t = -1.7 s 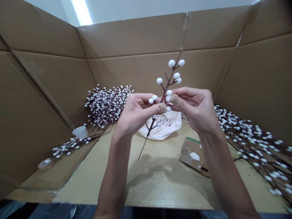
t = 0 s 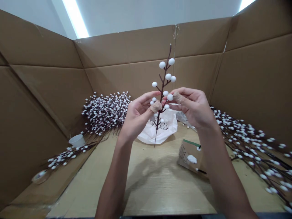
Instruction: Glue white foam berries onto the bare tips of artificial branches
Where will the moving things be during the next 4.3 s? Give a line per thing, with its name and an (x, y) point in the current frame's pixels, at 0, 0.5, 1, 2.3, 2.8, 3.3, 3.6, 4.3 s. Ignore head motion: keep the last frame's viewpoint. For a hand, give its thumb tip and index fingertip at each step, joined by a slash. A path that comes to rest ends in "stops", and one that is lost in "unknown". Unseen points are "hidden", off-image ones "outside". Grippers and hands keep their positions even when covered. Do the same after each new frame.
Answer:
brown branch with white berries: (162, 96) (156, 99) (155, 97) (155, 103) (154, 104) (153, 101) (153, 101) (164, 100)
left hand: (164, 106)/(162, 95) (163, 108)/(161, 100) (162, 106)/(157, 102) (163, 113)/(149, 99) (163, 114)/(145, 98) (161, 110)/(147, 97) (160, 110)/(147, 98) (166, 110)/(159, 100)
right hand: (174, 95)/(171, 97) (166, 98)/(164, 99) (166, 97)/(164, 99) (164, 103)/(161, 103) (158, 106)/(158, 106) (163, 102)/(160, 102) (167, 96)/(162, 99) (164, 95)/(165, 94)

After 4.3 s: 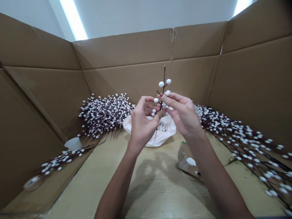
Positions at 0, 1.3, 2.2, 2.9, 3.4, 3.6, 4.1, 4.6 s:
brown branch with white berries: (162, 102) (185, 92) (191, 91) (192, 92) (193, 91) (191, 93) (184, 95) (172, 99)
white foam berry: hidden hidden hidden hidden hidden hidden (164, 108) (155, 97)
left hand: (164, 112)/(157, 102) (156, 127)/(160, 127) (160, 130)/(163, 129) (161, 129)/(163, 129) (163, 128)/(163, 128) (164, 127)/(164, 126) (163, 105)/(164, 107) (153, 98)/(155, 95)
right hand: (162, 97)/(162, 97) (182, 87)/(181, 87) (188, 82)/(185, 85) (189, 82)/(185, 86) (189, 82)/(185, 87) (186, 84)/(184, 89) (179, 89)/(178, 92) (167, 98)/(166, 97)

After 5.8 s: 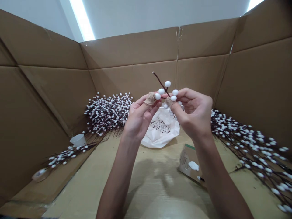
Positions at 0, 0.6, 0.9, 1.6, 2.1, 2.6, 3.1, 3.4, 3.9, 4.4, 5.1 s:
brown branch with white berries: (171, 101) (170, 102) (170, 102) (169, 103) (164, 103) (155, 108) (160, 107) (159, 108) (158, 108) (157, 108) (147, 111)
white foam berry: (157, 96) (158, 97) (159, 97) (162, 98) (155, 99) (146, 104) (152, 103) (152, 103) (150, 104) (148, 103) (138, 106)
left hand: (155, 95)/(157, 95) (156, 94)/(159, 95) (158, 94)/(160, 97) (161, 95)/(162, 97) (148, 93)/(153, 94) (145, 99)/(147, 96) (152, 103)/(151, 100) (153, 104)/(150, 100) (151, 105)/(147, 102) (147, 104)/(146, 100) (140, 97)/(143, 95)
right hand: (166, 100)/(169, 102) (166, 100)/(166, 102) (167, 100)/(166, 101) (165, 100)/(165, 102) (157, 103)/(160, 103) (150, 108)/(151, 107) (153, 106)/(156, 105) (155, 106)/(157, 106) (152, 107)/(155, 107) (151, 107)/(152, 106) (142, 112)/(143, 110)

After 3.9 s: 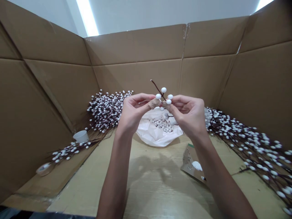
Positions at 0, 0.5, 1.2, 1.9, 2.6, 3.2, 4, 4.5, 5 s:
brown branch with white berries: (167, 105) (166, 105) (156, 108) (137, 114) (134, 120) (138, 125) (151, 133) (153, 135) (151, 135)
white foam berry: (159, 102) (157, 100) (147, 103) (130, 103) (127, 109) hidden hidden hidden hidden
white foam berry: hidden hidden hidden hidden hidden (161, 113) (179, 96) (177, 103) (173, 105)
left hand: (160, 102)/(156, 99) (156, 101)/(155, 97) (150, 93)/(153, 92) (136, 90)/(139, 92) (135, 94)/(138, 96) (142, 100)/(145, 100) (166, 113)/(167, 112) (170, 117)/(171, 114) (168, 116)/(170, 113)
right hand: (161, 104)/(163, 104) (160, 104)/(161, 104) (151, 109)/(151, 107) unknown

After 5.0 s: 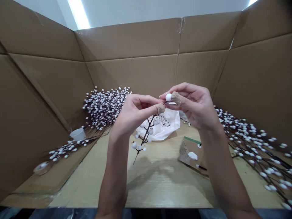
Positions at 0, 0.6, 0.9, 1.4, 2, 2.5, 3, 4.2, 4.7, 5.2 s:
brown branch with white berries: (149, 127) (148, 125) (149, 124) (149, 124) (157, 122) (140, 109) (120, 105) (76, 97) (78, 105) (86, 105)
white foam berry: (169, 97) (164, 96) (163, 97) (162, 96) (168, 94) (125, 73) (94, 72) hidden hidden hidden
left hand: (165, 109)/(166, 106) (164, 105)/(165, 106) (162, 103)/(164, 105) (162, 102)/(163, 103) (169, 102)/(168, 101) (132, 83)/(132, 83) (91, 81)/(95, 86) outside outside outside
right hand: (173, 96)/(169, 95) (166, 95)/(164, 95) (164, 96)/(162, 96) (162, 96)/(161, 95) (172, 93)/(167, 93) (157, 140)/(150, 125) (136, 137)/(141, 140) (59, 107)/(63, 106) (58, 113)/(64, 112) (74, 106)/(79, 106)

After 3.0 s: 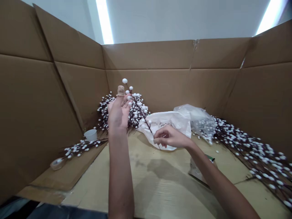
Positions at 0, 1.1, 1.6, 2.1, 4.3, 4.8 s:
brown branch with white berries: (141, 111) (98, 100) (98, 106) (103, 107) (260, 121) (269, 113)
brown branch with white berries and bare tips: hidden hidden hidden hidden (260, 121) (269, 113)
left hand: (125, 89)/(125, 93) (32, 114)/(34, 117) (37, 120)/(37, 127) (36, 117)/(38, 125) unknown
right hand: (153, 143)/(157, 146) (84, 107)/(86, 107) (80, 112)/(84, 112) (93, 107)/(97, 108) (291, 118)/(291, 117) outside

